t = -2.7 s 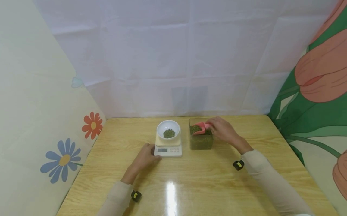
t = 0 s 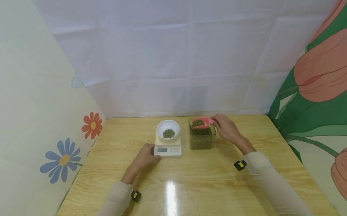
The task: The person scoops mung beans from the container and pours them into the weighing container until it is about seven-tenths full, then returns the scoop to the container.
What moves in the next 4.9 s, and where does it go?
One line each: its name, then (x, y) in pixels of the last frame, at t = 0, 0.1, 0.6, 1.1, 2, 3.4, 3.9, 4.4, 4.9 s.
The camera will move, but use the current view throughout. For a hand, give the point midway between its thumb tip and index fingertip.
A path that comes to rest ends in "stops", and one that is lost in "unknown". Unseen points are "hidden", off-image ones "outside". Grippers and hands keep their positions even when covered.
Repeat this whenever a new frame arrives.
red plastic scoop: (201, 123) (201, 123) (199, 122) (197, 121) (193, 119) (184, 121) (182, 121) stops
right hand: (212, 122) (212, 122) (210, 121) (208, 121) (203, 119) (194, 120) (190, 120) stops

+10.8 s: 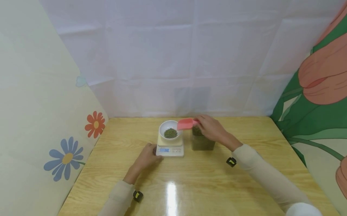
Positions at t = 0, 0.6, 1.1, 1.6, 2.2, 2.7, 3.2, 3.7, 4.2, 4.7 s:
red plastic scoop: (186, 124) (191, 123) (196, 122) (202, 121) (207, 123) (208, 125) (208, 126) stops
right hand: (195, 123) (201, 123) (206, 122) (212, 121) (218, 123) (218, 124) (217, 124) (215, 126) stops

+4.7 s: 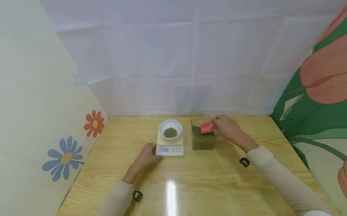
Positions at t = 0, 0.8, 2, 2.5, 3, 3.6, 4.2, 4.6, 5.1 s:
right hand: (215, 127) (212, 126) (209, 126) stops

